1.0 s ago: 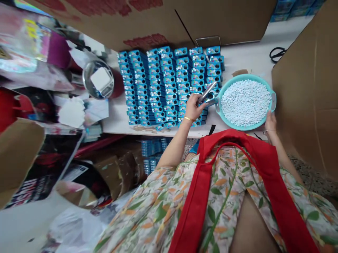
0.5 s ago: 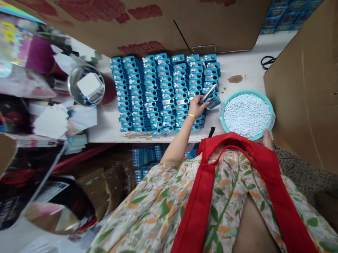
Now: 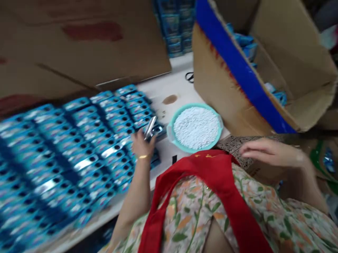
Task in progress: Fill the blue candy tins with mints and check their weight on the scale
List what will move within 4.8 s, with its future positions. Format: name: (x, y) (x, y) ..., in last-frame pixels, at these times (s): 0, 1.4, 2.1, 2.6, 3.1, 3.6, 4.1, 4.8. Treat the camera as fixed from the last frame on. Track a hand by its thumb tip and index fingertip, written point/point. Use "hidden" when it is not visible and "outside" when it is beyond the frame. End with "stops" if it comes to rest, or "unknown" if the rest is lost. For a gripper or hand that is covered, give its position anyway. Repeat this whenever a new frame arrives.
narrow metal scoop: (150, 128) (186, 145) (198, 130) (203, 129) (205, 128) (192, 132) (198, 127) (207, 129)
blue candy tin: hidden (269, 126) (223, 127) (213, 125) (209, 127) (215, 125) (220, 123) (209, 127)
left hand: (158, 133)/(145, 127) (181, 150)/(181, 148) (196, 133)/(194, 129) (198, 134)/(197, 129) (200, 129)/(200, 129) (190, 135)/(190, 133) (193, 132)/(193, 129) (202, 129)/(201, 131)
right hand: (262, 158)/(255, 159) (255, 127)/(257, 122) (222, 133)/(224, 126) (217, 131)/(215, 124) (214, 132)/(211, 126) (217, 131)/(219, 124) (219, 129)/(223, 122) (213, 132)/(211, 125)

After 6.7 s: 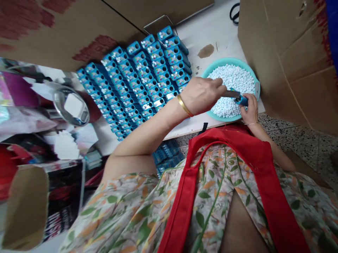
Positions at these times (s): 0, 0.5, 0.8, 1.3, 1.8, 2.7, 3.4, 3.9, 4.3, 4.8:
narrow metal scoop: (230, 93) (225, 98) (226, 99) (227, 97) (224, 87) (184, 89) (212, 101) (223, 102) (230, 99) (227, 96)
blue candy tin: (239, 98) (250, 98) (251, 98) (240, 98) (229, 100) (185, 91) stops
blue candy tin: hidden hidden hidden hidden hidden outside (333, 103) (274, 157) (258, 117) (244, 98)
left hand: (218, 92)/(220, 92) (224, 101)/(226, 96) (219, 101)/(219, 97) (219, 99)/(220, 96) (220, 110)/(219, 84) (185, 97)/(182, 91) (207, 106)/(207, 101) (224, 105)/(223, 102) (225, 102)/(224, 97) (217, 99)/(219, 93)
right hand: (241, 105)/(241, 95) (247, 106)/(255, 99) (249, 105)/(257, 98) (241, 106)/(241, 96) (229, 107)/(233, 98) outside unknown

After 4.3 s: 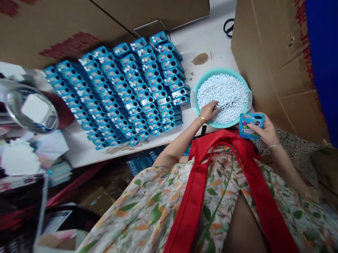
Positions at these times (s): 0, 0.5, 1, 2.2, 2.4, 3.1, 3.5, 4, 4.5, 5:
narrow metal scoop: (224, 106) (223, 105) (225, 105) (220, 103) (223, 105) (219, 105) (221, 105) (226, 103) (209, 106) (223, 106)
blue candy tin: (252, 125) (237, 106) (230, 105) (235, 103) (229, 103) (244, 108) (245, 106) (230, 103) (242, 106) (246, 109)
left hand: (220, 109)/(219, 104) (214, 108)/(215, 102) (220, 104)/(219, 105) (212, 107)/(213, 102) (216, 107)/(216, 106) (218, 108)/(219, 105) (213, 108)/(213, 102) (218, 105)/(218, 104) (204, 109)/(204, 107) (217, 109)/(218, 104)
right hand: (248, 126)/(253, 117) (237, 110)/(239, 102) (229, 110)/(230, 101) (234, 109)/(236, 100) (230, 109)/(230, 101) (240, 112)/(247, 105) (240, 111)/(247, 104) (231, 109)/(232, 100) (239, 111)/(244, 103) (241, 113)/(249, 106)

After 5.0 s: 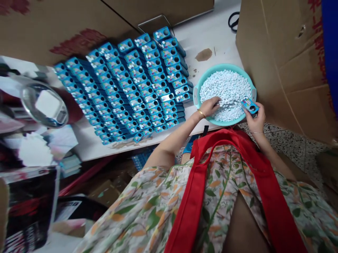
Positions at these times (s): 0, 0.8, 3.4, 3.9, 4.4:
blue candy tin: (250, 107) (233, 103) (182, 103) stops
blue candy tin: hidden hidden hidden (252, 117) (241, 103)
right hand: (245, 111)/(253, 104) (230, 108)/(233, 100) unknown

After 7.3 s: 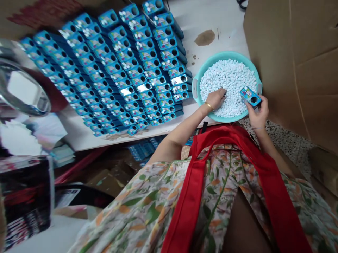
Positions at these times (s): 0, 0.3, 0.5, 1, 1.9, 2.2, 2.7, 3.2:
narrow metal scoop: (226, 92) (224, 96) (223, 97) (229, 99) (227, 97) (225, 97) (232, 102) (221, 99)
blue candy tin: (250, 97) (249, 97) (242, 97) (235, 99) (254, 94) (248, 95) (234, 97) (252, 97)
left hand: (225, 97)/(226, 93) (214, 99)/(216, 94) (212, 102)/(214, 95) (219, 100)/(220, 98) (221, 101)/(222, 96) (215, 101)/(218, 96) (226, 102)/(223, 103) (218, 104)/(218, 100)
right hand: (246, 104)/(255, 96) (245, 104)/(254, 95) (242, 104)/(245, 95) (236, 106)/(237, 97) (249, 103)/(259, 94) (246, 103)/(253, 94) (236, 105)/(238, 96) (247, 105)/(256, 97)

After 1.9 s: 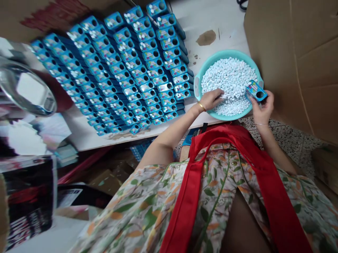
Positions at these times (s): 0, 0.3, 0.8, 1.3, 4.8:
narrow metal scoop: (229, 96) (227, 94) (234, 98) (223, 98) (234, 95)
blue candy tin: (256, 91) (250, 93) (236, 95) (253, 95) (189, 100)
right hand: (251, 100)/(261, 91) (248, 100)/(255, 91) (238, 103)/(240, 93) (249, 102)/(258, 94) unknown

